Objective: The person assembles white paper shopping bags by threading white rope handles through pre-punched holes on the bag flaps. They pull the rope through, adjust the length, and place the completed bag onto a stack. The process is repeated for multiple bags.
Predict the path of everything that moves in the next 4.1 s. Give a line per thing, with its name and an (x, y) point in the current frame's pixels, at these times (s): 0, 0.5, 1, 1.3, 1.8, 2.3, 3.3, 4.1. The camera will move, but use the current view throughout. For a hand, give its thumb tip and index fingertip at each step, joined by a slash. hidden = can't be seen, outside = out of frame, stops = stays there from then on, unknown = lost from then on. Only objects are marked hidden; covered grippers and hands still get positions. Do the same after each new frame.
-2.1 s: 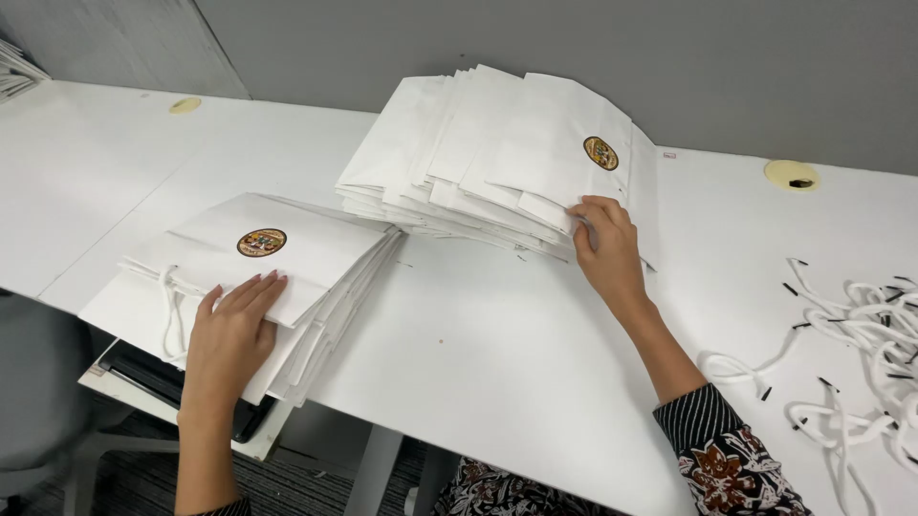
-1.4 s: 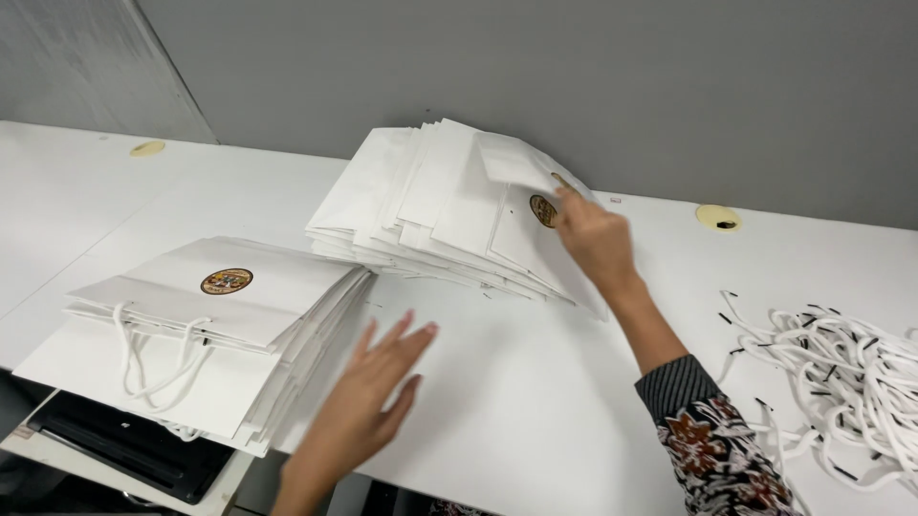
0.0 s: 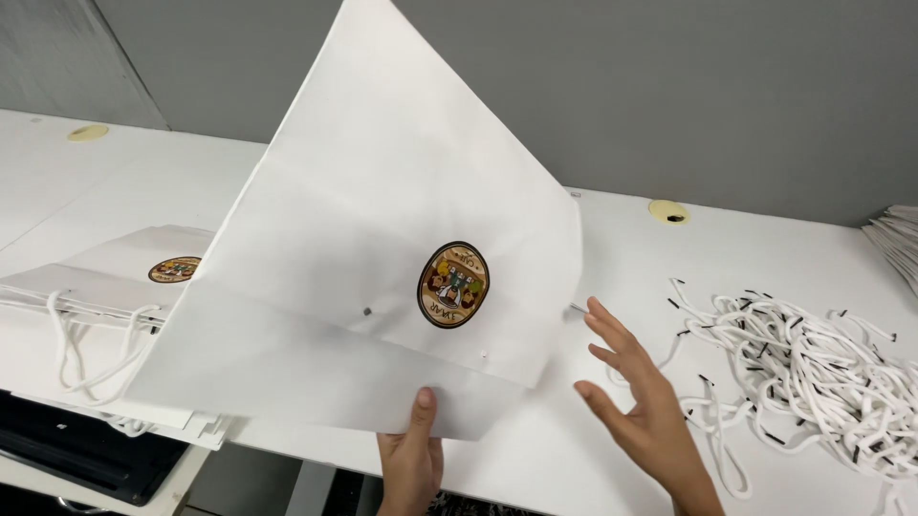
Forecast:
white paper bag with round logo: (394, 258) (509, 365) (533, 391) (540, 404) (540, 372) (549, 373) stops
white rope handle with black tips: hidden (691, 345) (691, 345) (691, 345) (691, 345) (691, 345) (688, 345) (690, 373)
left hand: (423, 392)/(432, 378) (573, 470)/(614, 505) (499, 490)/(519, 486) (504, 495)/(517, 431) (480, 417)/(484, 361) (464, 410)/(474, 357) (457, 405)/(473, 362) (428, 378)/(440, 347)
right hand: (577, 385)/(584, 318) (618, 409)/(618, 370) (644, 462)/(637, 422) (665, 482)/(647, 435) (713, 399)/(695, 372) (679, 405)/(673, 392) (671, 390)/(666, 374) (691, 395)/(684, 387)

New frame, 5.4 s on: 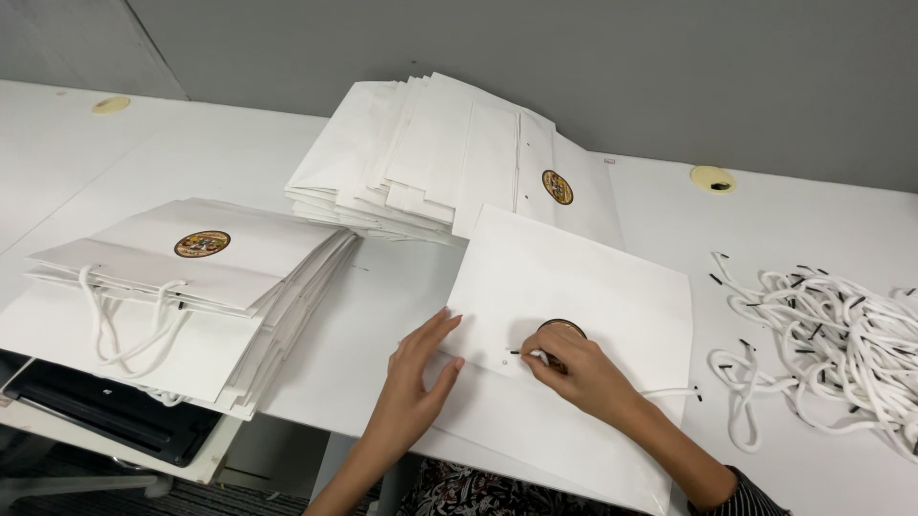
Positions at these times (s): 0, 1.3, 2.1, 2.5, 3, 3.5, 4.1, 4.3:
white rope handle with black tips: (631, 390) (666, 401) (623, 390) (613, 388) (616, 387) (628, 391) stops
left hand: (461, 366)/(459, 324) (478, 347)/(467, 305) (524, 362)/(530, 307) (526, 360)/(523, 310) (527, 349)/(519, 321) (523, 354)/(523, 323) (531, 356)/(523, 344) (518, 357)/(511, 349)
right hand: (523, 363)/(528, 361) (556, 348)/(548, 347) (560, 355)/(555, 350) (551, 344)/(544, 340) (544, 348)/(544, 341) (544, 358)/(538, 324) (548, 356)/(546, 339) (544, 368)/(544, 341)

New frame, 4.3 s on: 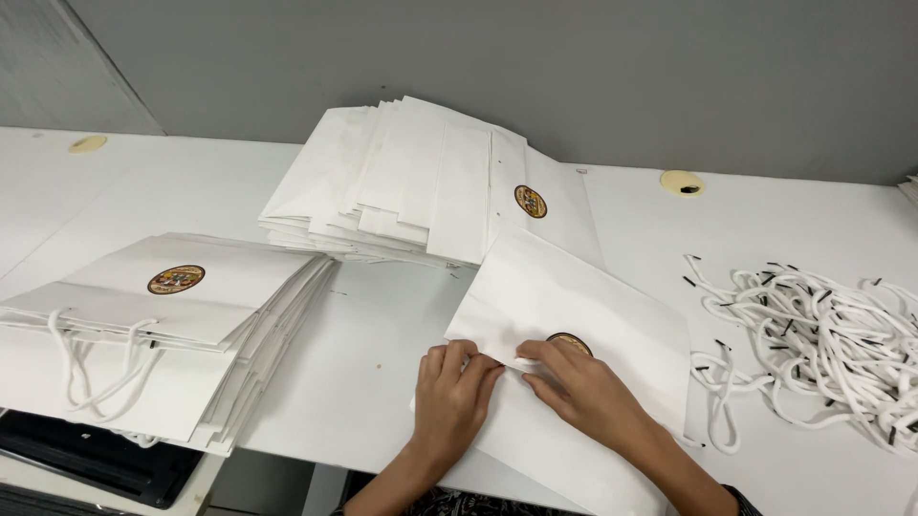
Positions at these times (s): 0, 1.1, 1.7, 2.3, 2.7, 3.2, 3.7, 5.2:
white paper bag with round logo: (562, 365) (583, 374) (581, 375) (551, 372) (551, 371) (560, 390) (568, 389) (581, 387)
white rope handle with black tips: (610, 404) (580, 363) (666, 376) (702, 396) (685, 357) (572, 372) (576, 370) (591, 398)
left hand: (500, 371)/(492, 364) (513, 373)/(528, 335) (496, 356)/(513, 330) (459, 330)/(484, 310) (459, 334)/(485, 311) (469, 346)/(464, 319) (529, 447)/(524, 426) (578, 427)/(580, 451)
right hand: (526, 380)/(523, 353) (559, 360)/(571, 360) (730, 384)/(723, 381) (910, 441)/(895, 431) (874, 374)/(864, 360) (600, 404)/(593, 394) (605, 392)/(598, 386) (608, 459)/(610, 456)

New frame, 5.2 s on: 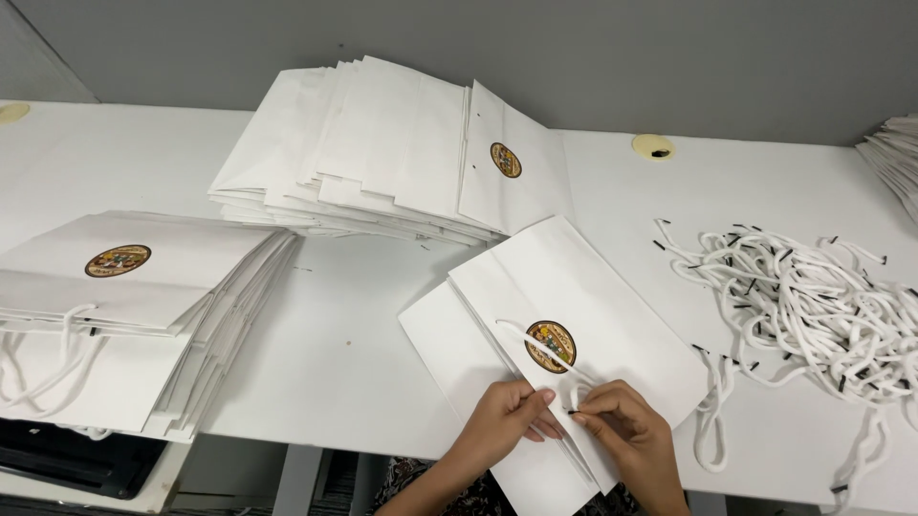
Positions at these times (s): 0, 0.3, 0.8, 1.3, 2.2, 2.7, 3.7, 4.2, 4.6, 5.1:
left hand: (550, 393)/(552, 415) (555, 397)/(558, 415) (554, 397)/(561, 412) (555, 399)/(555, 420) (555, 399)/(557, 413) (566, 413)/(557, 422) (564, 412)/(568, 414) (561, 410)/(557, 418) (548, 406)/(557, 400) (541, 399)/(553, 398)
right hand: (578, 421)/(581, 419) (584, 411)/(583, 407) (584, 404)/(587, 399) (581, 405)/(582, 404) (578, 405)/(579, 405) (585, 409)/(588, 409) (582, 416)/(585, 417) (580, 410)/(582, 400) (569, 410)/(570, 391) (568, 426)/(577, 402)

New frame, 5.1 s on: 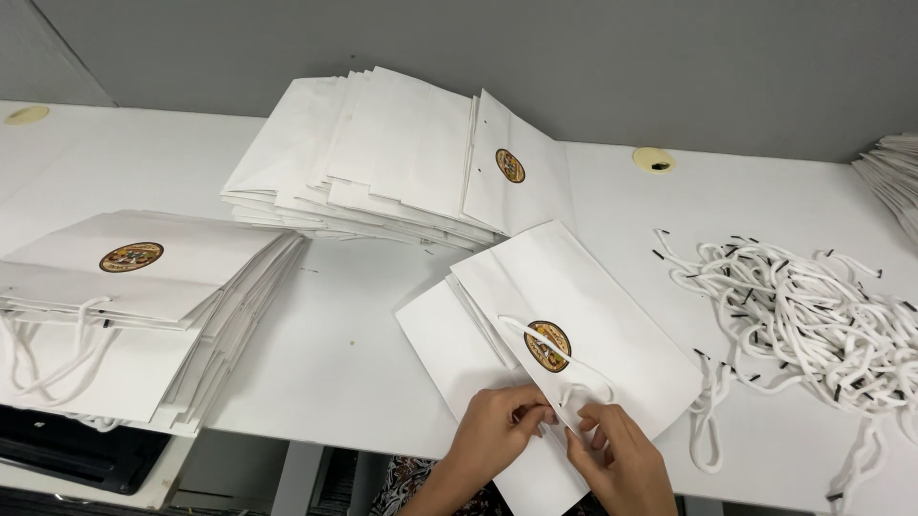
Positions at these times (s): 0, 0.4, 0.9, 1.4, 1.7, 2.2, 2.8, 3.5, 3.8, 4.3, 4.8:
white paper bag with round logo: (548, 355) (548, 358) (548, 356) (547, 358) (548, 358) (557, 363) (556, 377) (483, 324) (478, 326) (483, 325) (492, 333)
white rope handle with black tips: (579, 365) (580, 369) (576, 365) (575, 361) (576, 356) (572, 344) (557, 330) stops
white rope handle with black tips: (707, 411) (707, 411) (707, 411) (707, 411) (707, 411) (707, 411) (707, 411) (739, 450) (713, 416) (643, 413) (619, 438)
left hand: (545, 411)/(556, 410) (538, 403)/(550, 402) (540, 402)/(550, 397) (546, 419)/(547, 414) (536, 405)/(545, 400) (558, 414)/(553, 419) (540, 409)/(540, 428) (521, 385)/(525, 359) (502, 387)/(499, 390) (470, 380)/(488, 344) (439, 350)/(444, 336)
right hand: (570, 439)/(580, 416) (569, 434)/(575, 388) (569, 415)/(569, 407) (575, 413)/(566, 409) (580, 405)/(569, 405) (571, 415)/(573, 408) (694, 375)/(696, 368) (700, 402)/(703, 392) (719, 358)/(723, 349) (570, 385)/(556, 372) (553, 380)/(563, 341)

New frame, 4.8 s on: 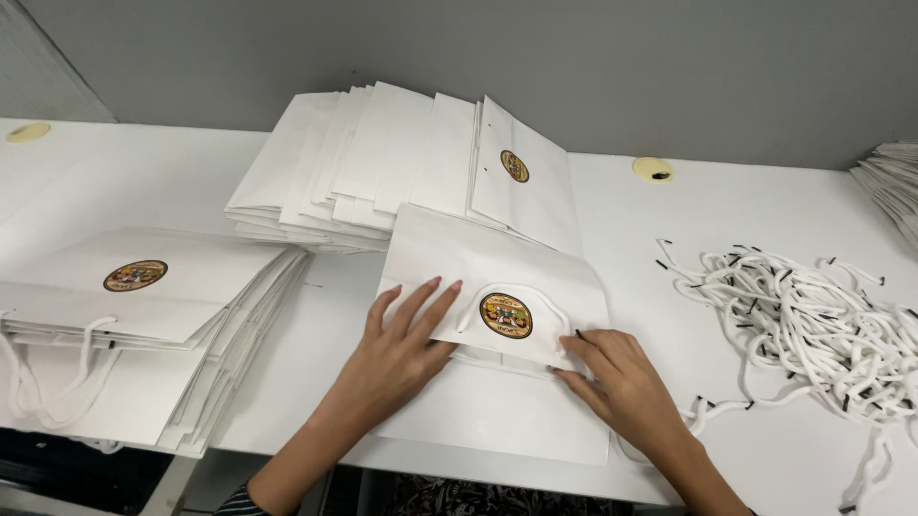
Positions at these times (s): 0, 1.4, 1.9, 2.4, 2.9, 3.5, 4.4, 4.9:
white paper bag with round logo: (495, 337) (575, 375) stops
white rope handle with black tips: (631, 447) (539, 466) (537, 467) (525, 485) (540, 485) (553, 484) (564, 484) (572, 499)
left hand: (442, 355)/(448, 341) (516, 378)/(512, 380) (518, 381)/(515, 382) (517, 385)/(512, 387) (520, 380)/(518, 384) (522, 384)/(518, 385) (525, 394)/(518, 396) (516, 404)/(525, 391)
right hand: (557, 383)/(566, 343) (540, 410)/(527, 417) (539, 409)/(526, 416) (516, 427)/(500, 429) (529, 418)/(501, 433) (526, 406)/(510, 432) (523, 404)/(531, 445) (534, 427)/(530, 440)

